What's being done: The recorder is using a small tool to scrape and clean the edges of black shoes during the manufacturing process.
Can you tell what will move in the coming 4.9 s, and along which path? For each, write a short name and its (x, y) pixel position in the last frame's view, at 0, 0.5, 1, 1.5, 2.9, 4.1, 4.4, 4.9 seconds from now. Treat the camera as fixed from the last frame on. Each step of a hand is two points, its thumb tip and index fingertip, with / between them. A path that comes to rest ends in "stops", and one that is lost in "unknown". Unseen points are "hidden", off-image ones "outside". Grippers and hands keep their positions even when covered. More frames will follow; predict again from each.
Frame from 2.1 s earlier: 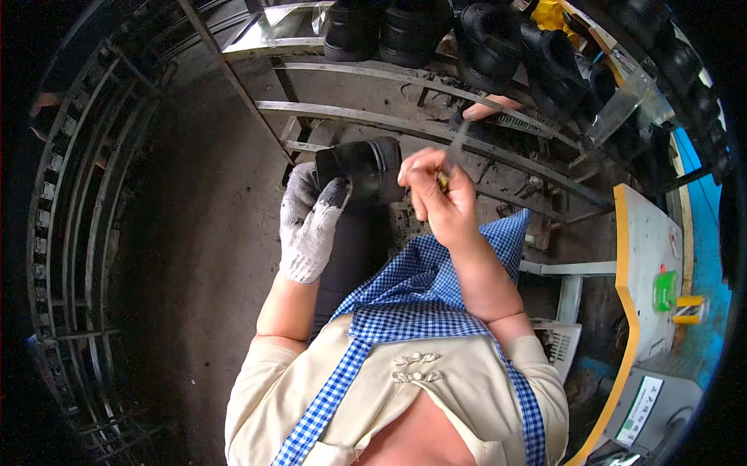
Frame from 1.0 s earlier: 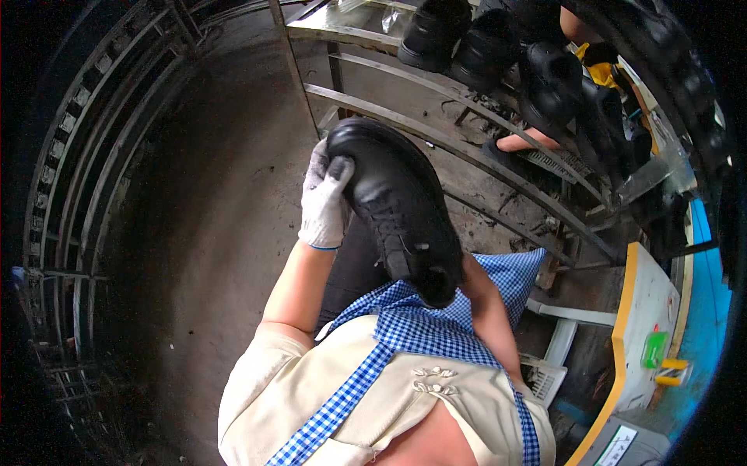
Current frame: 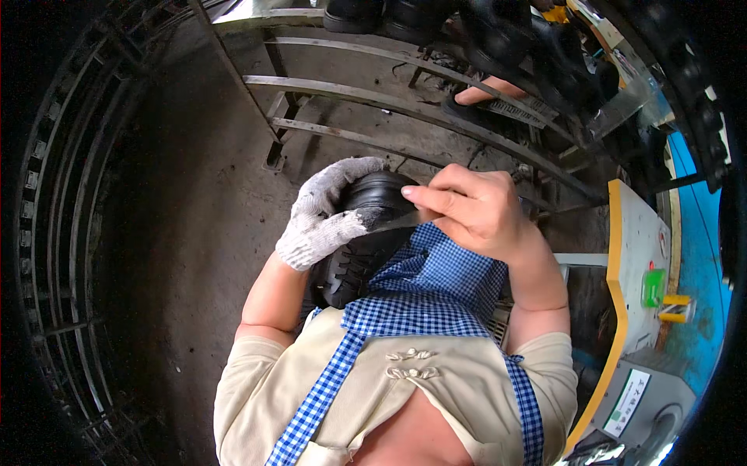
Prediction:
black leather lace-up shoe: (366, 233) (386, 246) (392, 245) (395, 247) (392, 235) (365, 104) (343, 40) outside
black leather lace-up shoe: hidden hidden hidden hidden hidden outside outside (192, 151)
small yellow-handled knife: (414, 218) (423, 237) (436, 234) (435, 237) (458, 227) (485, 175) (452, 113) hidden
left hand: (379, 221)/(374, 165) (412, 239)/(418, 192) (410, 238)/(414, 191) (413, 240)/(421, 195) (409, 229)/(411, 185) (228, 79)/(206, 63) (235, 21)/(233, 1) (165, 134)/(169, 141)
right hand: (434, 209)/(413, 186) (451, 221)/(451, 216) (459, 230)/(456, 221) (457, 230)/(459, 216) (458, 224)/(462, 216) (420, 196)/(429, 143) (369, 141)/(421, 81) (264, 57)/(319, 5)

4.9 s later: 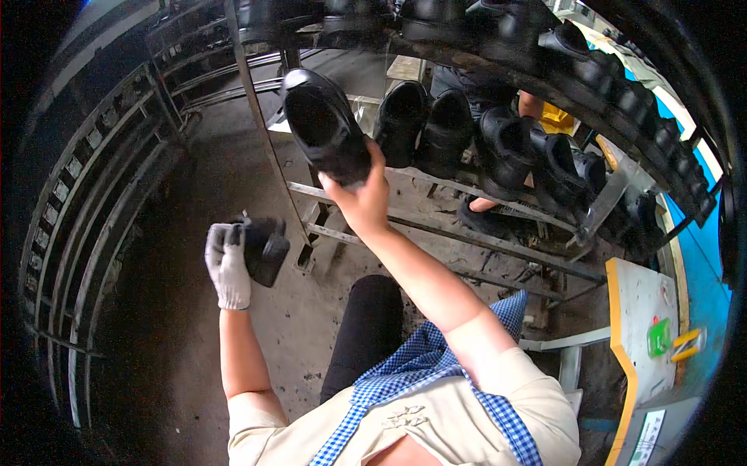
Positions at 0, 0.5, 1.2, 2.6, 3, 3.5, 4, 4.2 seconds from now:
black leather lace-up shoe: (326, 126) (175, 177) stops
black leather lace-up shoe: (259, 248) (349, 249) (395, 210) (287, 213) (246, 222) (249, 219) (249, 227) (248, 231)
wheeled metal shoe rack: (455, 216) (455, 216) (490, 216) (467, 218) (413, 197) (351, 195) (323, 204) (315, 207)
left hand: (234, 226)/(236, 232) (354, 210)/(356, 201) (364, 146)/(376, 151) (250, 137)/(267, 146) (198, 159)/(218, 158) (201, 159)/(218, 156) (208, 174)/(218, 178) (203, 186)/(211, 190)
right hand: (323, 180)/(368, 140) (403, 218)/(401, 212) (611, 232)/(606, 227) (562, 218)/(561, 215) (509, 187)/(503, 191) (490, 165)/(482, 169) (470, 142)/(463, 140) (444, 135)/(439, 134)

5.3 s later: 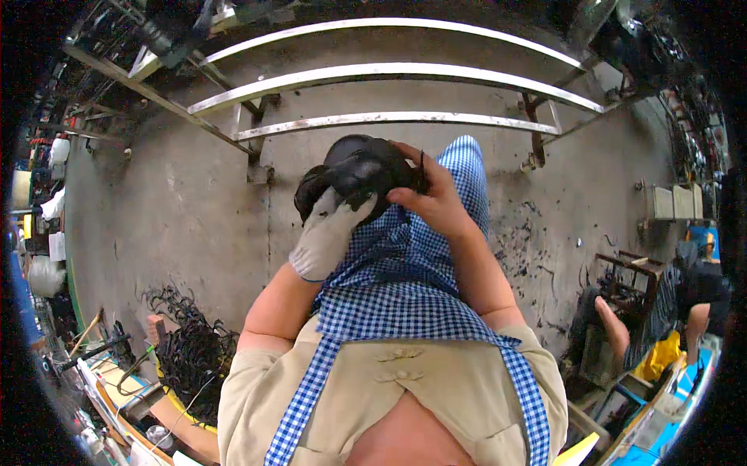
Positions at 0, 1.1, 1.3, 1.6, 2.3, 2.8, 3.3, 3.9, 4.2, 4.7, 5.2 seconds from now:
black leather lace-up shoe: (360, 178) (379, 194) (374, 191) (366, 192) (370, 179) (326, 214) (352, 244) (358, 254) (323, 206) (360, 180) (346, 177)
small yellow-handled knife: (423, 170) (427, 247) (475, 194) (450, 191) (454, 190) (456, 189) (405, 243) (416, 234) (430, 223) hidden hidden
left hand: (361, 212)/(363, 186) (394, 227)/(396, 204) (370, 218)/(370, 186) (352, 238)/(372, 216) (296, 180)/(285, 151) (331, 194)/(325, 147) (374, 228)/(385, 183) (380, 237)/(391, 196) (293, 168)/(294, 136) (268, 160)/(270, 143) (255, 172)/(268, 157)
right hand: (388, 198)/(392, 147) (405, 243)/(413, 236) (435, 201)/(445, 187) (414, 204)/(420, 174) (442, 224)/(412, 202) (427, 194)/(422, 181) (422, 223)/(418, 208) (424, 238)/(425, 206) (426, 230)/(422, 193) (434, 217)/(429, 196) (412, 211)/(412, 184)

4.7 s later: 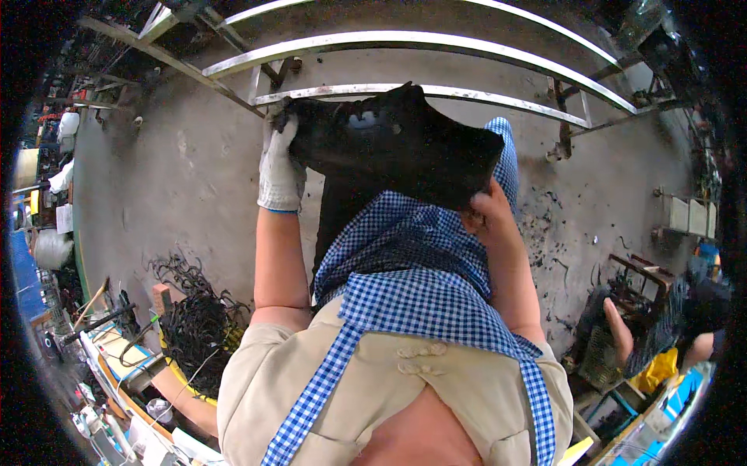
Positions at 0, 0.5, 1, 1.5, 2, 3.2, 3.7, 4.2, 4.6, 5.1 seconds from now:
black leather lace-up shoe: (394, 148) (379, 143) (239, 122) (130, 38) (134, 19) stops
black leather lace-up shoe: hidden hidden outside outside outside (308, 26) (370, 161) (364, 159) (360, 156) (367, 150)
small yellow-handled knife: hidden hidden hidden hidden (395, 188) (435, 164) (471, 168) (510, 118) (462, 150) (452, 154)
left hand: (290, 121)/(294, 104) (275, 133)/(291, 118) (265, 198)/(274, 157) (134, 71)/(134, 48) (100, 31)/(104, 34) (298, 101)/(309, 59) (362, 195)/(369, 154) (367, 199)/(374, 158) (409, 228)/(422, 190) (297, 190)/(298, 157)
right hand: (470, 196)/(462, 174) (447, 187)/(446, 159) (328, 213)/(338, 150) (345, 215)/(349, 160) (374, 203)/(377, 168) (390, 190)/(403, 137) (412, 185)/(418, 122) (441, 132)/(436, 132) (440, 171)/(424, 140) (444, 196)/(418, 158)

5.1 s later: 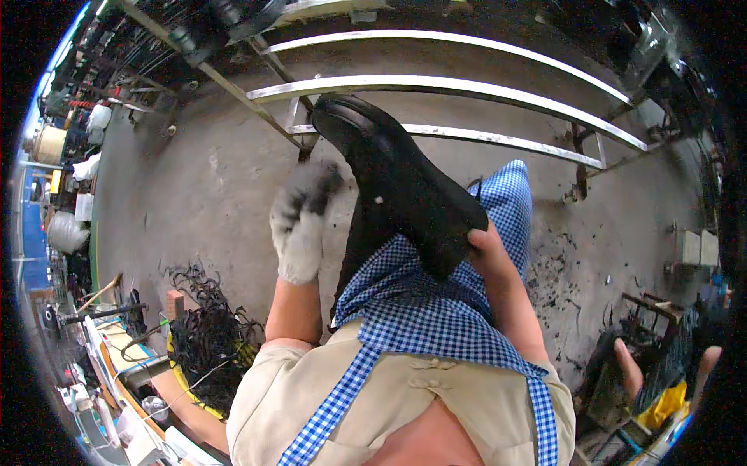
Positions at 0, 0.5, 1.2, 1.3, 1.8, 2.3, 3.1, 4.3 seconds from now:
black leather lace-up shoe: (403, 186) (392, 196) (381, 212) (383, 217) (399, 236) (413, 245) (437, 259) (405, 178)
small yellow-handled knife: (479, 196) (467, 181) (440, 149) (431, 158) (443, 180) (463, 219) (490, 224) (509, 170)
left hand: (343, 215)/(345, 186) (354, 182)/(332, 142) (364, 168)/(360, 125) (372, 175)/(366, 130) (412, 202)/(409, 148) (429, 216)/(433, 168) (457, 242)/(473, 201) (313, 176)/(330, 171)
right hand: (469, 233)/(447, 198) (449, 208)/(426, 210) (459, 175)/(443, 142) (458, 180)/(436, 148) (482, 204)/(453, 179) (482, 216)/(464, 192) (493, 242)/(493, 222) (491, 181)/(482, 171)

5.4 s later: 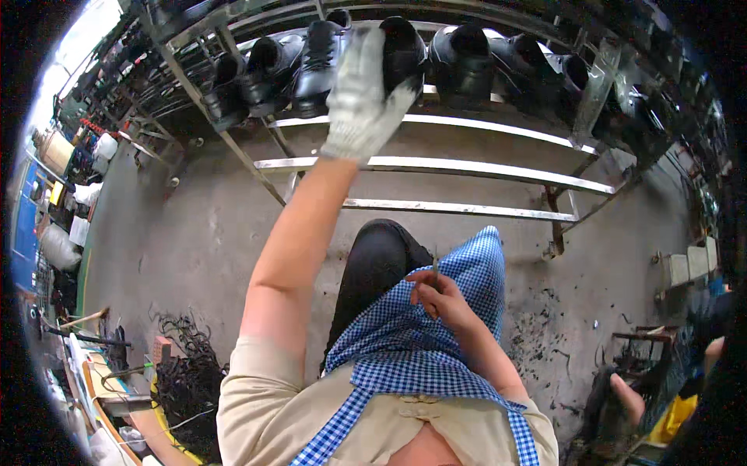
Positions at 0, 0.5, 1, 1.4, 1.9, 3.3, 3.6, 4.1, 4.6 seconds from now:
black leather lace-up shoe: (400, 58) (424, 201) (399, 257) (389, 257) (396, 259) (359, 266) (367, 285) (383, 291) (395, 309)
small yellow-handled knife: (435, 271) (450, 269) (468, 265) (427, 305) (473, 262) (449, 268) (426, 252) (424, 262) (439, 306)
left hand: (405, 84)/(379, 34) (432, 297)/(438, 259) (376, 283)/(394, 260) (397, 283)/(401, 253) (395, 277)/(396, 250) (348, 241)/(330, 211) (372, 259)/(369, 228) (392, 275)/(392, 237) (421, 301)/(430, 265)
right hand: (417, 288)/(409, 278) (426, 298)/(467, 243) (429, 269)/(436, 240) (431, 274)/(424, 255) (437, 256)/(440, 247) (450, 262)/(433, 264) (437, 263)/(428, 243) (439, 269)/(421, 249) (458, 292)/(454, 287)

